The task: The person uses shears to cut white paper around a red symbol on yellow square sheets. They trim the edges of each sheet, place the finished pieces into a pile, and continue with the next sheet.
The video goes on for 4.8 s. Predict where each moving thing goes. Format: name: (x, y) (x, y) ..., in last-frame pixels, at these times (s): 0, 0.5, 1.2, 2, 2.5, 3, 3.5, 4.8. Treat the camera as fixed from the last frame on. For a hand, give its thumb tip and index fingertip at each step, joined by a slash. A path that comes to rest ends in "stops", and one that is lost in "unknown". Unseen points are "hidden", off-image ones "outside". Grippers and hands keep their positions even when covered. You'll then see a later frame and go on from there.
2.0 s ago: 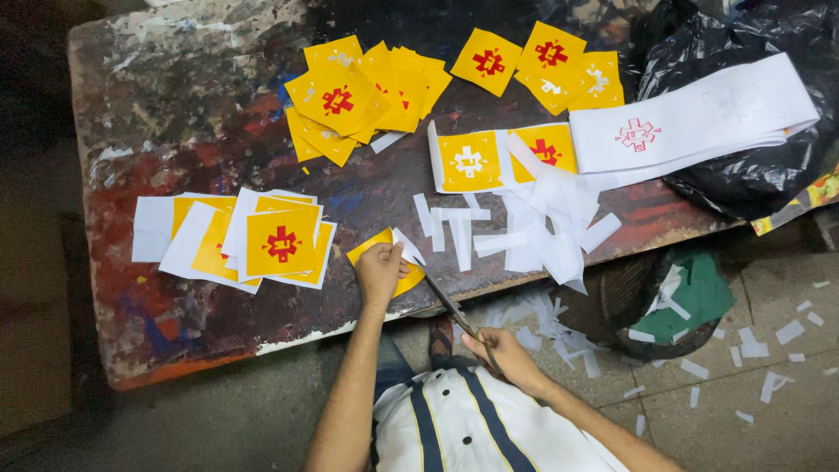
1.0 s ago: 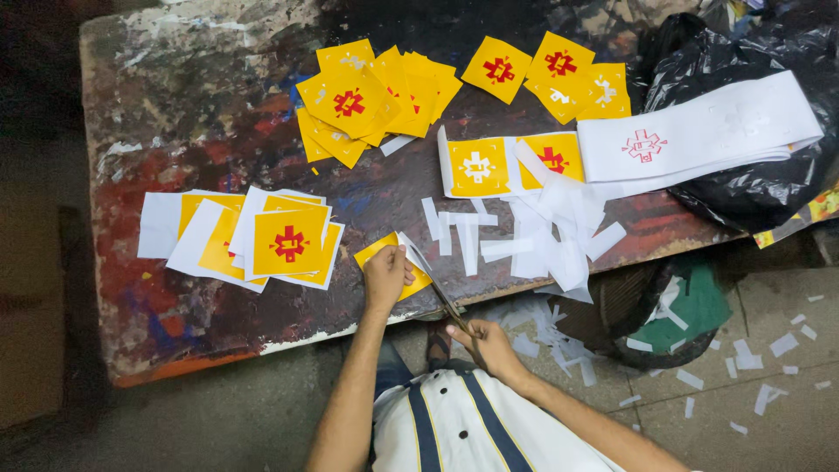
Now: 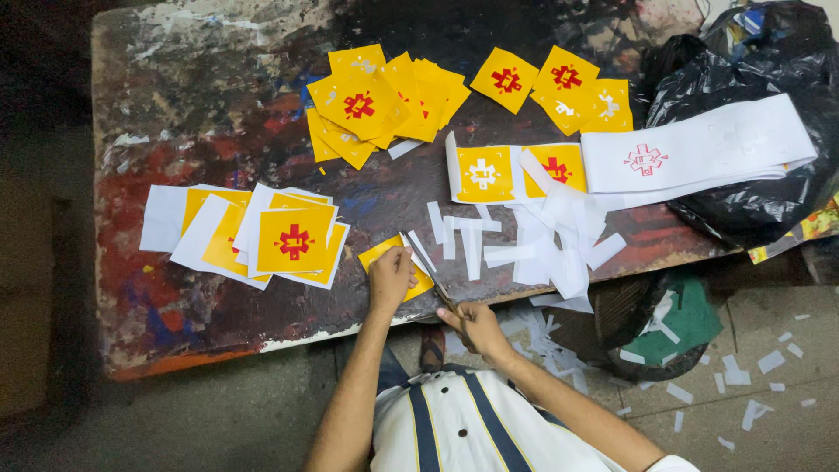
metal shears: (443, 294) (510, 299) (496, 310) (532, 296) (503, 312) (501, 319) (494, 323) (453, 310)
yellow square sheet with white symbol: (396, 269) (323, 194) (358, 93) stops
yellow square sheet with red symbol: (294, 241) (294, 241) (298, 244) (335, 244) (410, 260) (406, 261) (401, 258) (397, 257)
left hand: (410, 250)/(412, 260) (312, 182)/(308, 194) (299, 233)/(268, 216) (319, 244)/(318, 234) (424, 249)/(427, 248) (444, 260)/(420, 252) (420, 260)/(417, 259) (414, 261)/(402, 246)
right hand: (441, 308)/(462, 328) (511, 316)/(523, 337) (499, 331)/(520, 348) (531, 317)/(539, 334) (509, 338)/(520, 356) (503, 342)/(516, 361) (499, 348)/(514, 367) (450, 320)/(468, 342)

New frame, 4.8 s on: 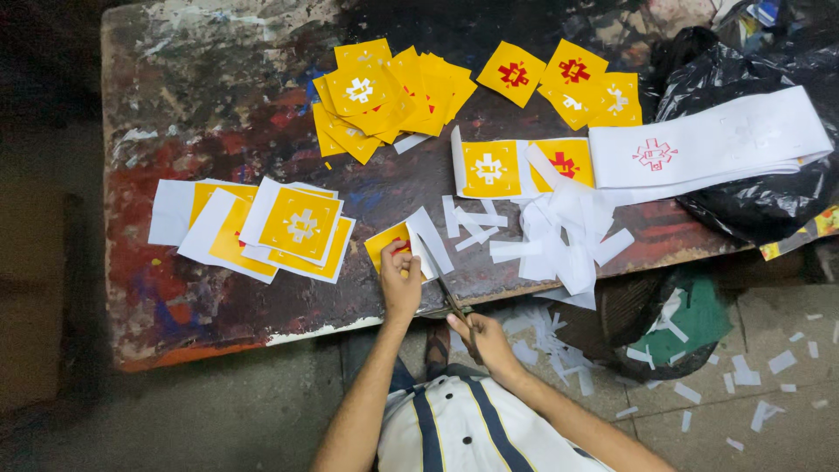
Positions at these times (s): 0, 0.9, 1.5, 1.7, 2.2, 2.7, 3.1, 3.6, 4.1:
metal shears: (455, 307) (443, 278) (513, 287) (504, 298) (494, 311) (496, 313) (495, 316) (491, 316) (485, 318)
yellow square sheet with red symbol: (400, 253) (401, 253) (417, 256) (418, 256) (414, 254) (414, 254) (418, 253) (408, 254) (402, 260)
left hand: (416, 257)/(404, 243) (418, 259)/(413, 244) (428, 291)/(421, 272) (460, 271)/(432, 253) (449, 265)/(433, 250) (443, 263)/(432, 249) (450, 262)/(442, 253) (431, 257)/(426, 254) (423, 257)/(413, 261)
right hand: (452, 317)/(469, 339) (441, 292)/(462, 313) (516, 302)/(520, 328) (503, 320)/(510, 342) (496, 334)/(508, 356) (497, 336)/(510, 359) (495, 342)/(510, 361) (493, 342)/(507, 362) (486, 343)/(503, 359)

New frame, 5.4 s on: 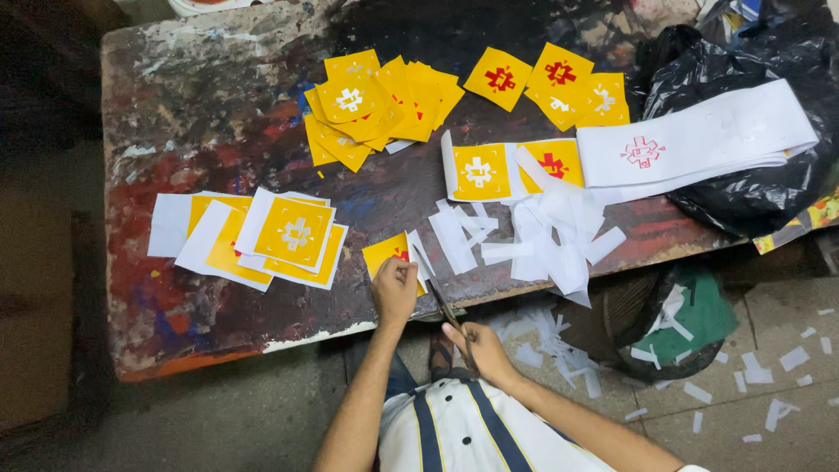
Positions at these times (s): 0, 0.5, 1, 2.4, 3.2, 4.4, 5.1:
metal shears: (448, 313) (449, 313) (438, 297) (479, 312) (471, 323) (440, 304) (432, 289)
yellow square sheet with red symbol: (393, 267) (393, 267) (393, 269) (385, 274) (378, 267) (384, 248) (384, 250)
left hand: (414, 264)/(408, 271) (414, 265)/(408, 272) (414, 265)/(407, 273) (418, 266)/(390, 258) (400, 260)/(396, 262) (406, 248)/(404, 249) (405, 250)/(404, 250)
right hand: (447, 326)/(461, 350) (446, 329)/(465, 350) (436, 308)/(455, 331) (484, 330)/(500, 352) (475, 341)/(494, 364) (437, 314)/(454, 340) (430, 300)/(450, 325)

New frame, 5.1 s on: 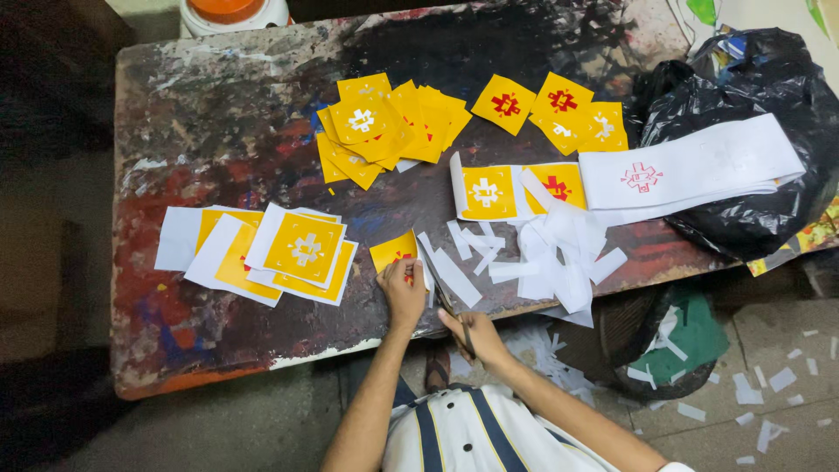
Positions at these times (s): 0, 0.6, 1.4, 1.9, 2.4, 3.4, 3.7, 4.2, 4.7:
metal shears: (446, 303) (495, 288) (494, 316) (472, 329) (483, 321) (460, 319) (454, 308) (485, 307) (498, 292)
yellow square sheet with red symbol: (399, 264) (394, 267) (398, 259) (400, 266) (406, 269) (405, 275) (406, 275) (393, 292) (393, 292)
left hand: (419, 264)/(418, 264) (395, 257)/(395, 253) (400, 265)/(398, 265) (406, 266)/(404, 266) (441, 285)/(432, 270) (400, 267)/(401, 266) (403, 268)/(403, 266) (313, 313)/(246, 316) outside
right hand: (444, 313)/(463, 339) (494, 300)/(501, 328) (495, 334)/(510, 355) (476, 341)/(494, 363) (486, 335)/(501, 358) (456, 329)/(472, 352) (452, 321)/(472, 345) (487, 322)/(502, 347) (505, 309)/(513, 334)

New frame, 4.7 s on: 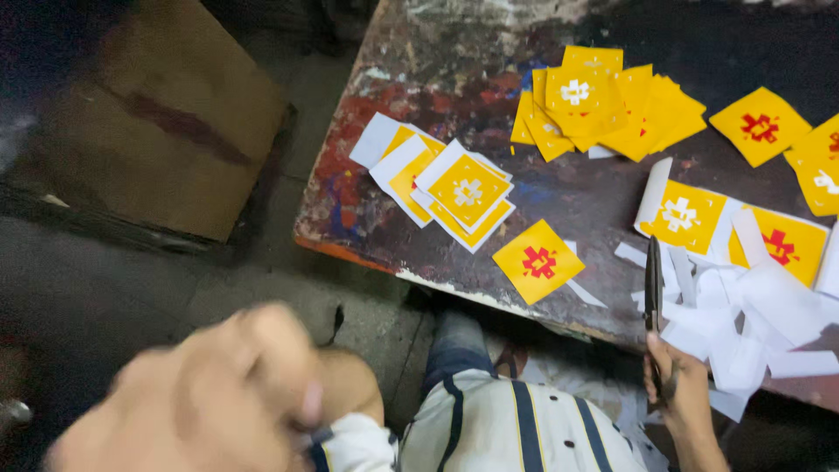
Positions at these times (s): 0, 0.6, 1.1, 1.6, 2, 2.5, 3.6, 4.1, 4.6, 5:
metal shears: (653, 319) (672, 334) (663, 317) (668, 317) (672, 318) (675, 318) (592, 352) (724, 383) (661, 369) (637, 385)
yellow square sheet with red symbol: (539, 262) (546, 268) (539, 277) (573, 95) stops
yellow square sheet with white symbol: (467, 193) (467, 193) (467, 193) (467, 193) (467, 193) (464, 195) (516, 252) (573, 268) (572, 263) (563, 259)
left hand: (194, 284)/(243, 188) (546, 267)/(533, 234) (535, 262)/(525, 249) (562, 125)/(566, 122) (489, 193)/(481, 179) (466, 205)/(443, 172) (560, 215)/(560, 219) (633, 263)/(650, 238) (623, 278)/(609, 256) (606, 276)/(593, 275)
right hand: (653, 340)/(647, 368) (658, 354)/(671, 385) (650, 346)/(675, 365) (657, 345)/(679, 364) (657, 344)/(682, 364) (660, 347)/(682, 359) (590, 378)/(611, 402) (707, 407)/(704, 428) (648, 396)/(653, 422) (630, 414)/(640, 446)

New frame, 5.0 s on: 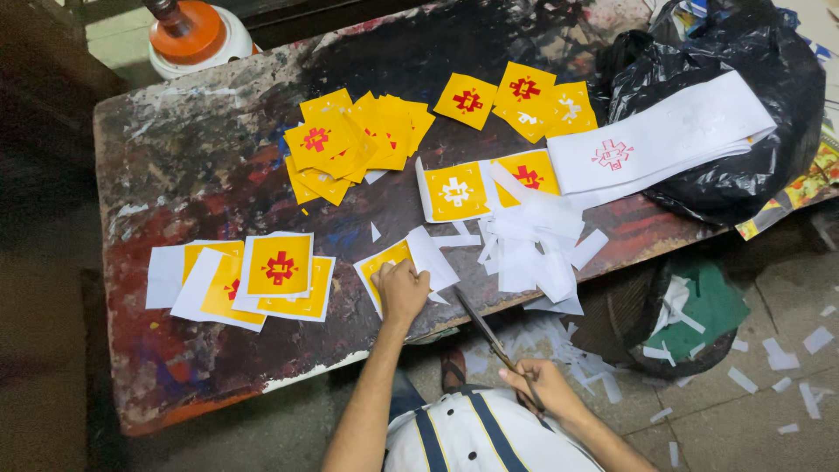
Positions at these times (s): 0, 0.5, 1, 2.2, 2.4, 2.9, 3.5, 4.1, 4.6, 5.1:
metal shears: (496, 345) (463, 331) (448, 321) (439, 308) (433, 297) (446, 295) (483, 306) (466, 324) stops
yellow square sheet with white symbol: (397, 275) (393, 272) (390, 270) (387, 274) (387, 276) (383, 280) (365, 302) (364, 297) (356, 309) (397, 288)
left hand: (425, 275)/(415, 280) (412, 275)/(406, 280) (411, 275)/(406, 280) (410, 276)/(406, 282) (410, 277)/(405, 281) (410, 279)/(404, 283) (386, 313)/(369, 297) (401, 298)/(369, 266) (392, 309)/(362, 279) (396, 316)/(403, 303)
right hand: (503, 372)/(524, 391) (468, 354)/(484, 372) (445, 335)/(462, 353) (440, 328)/(460, 350) (431, 308)/(451, 331) (448, 304)/(459, 330) (487, 328)/(505, 347) (472, 345)/(491, 363) stops

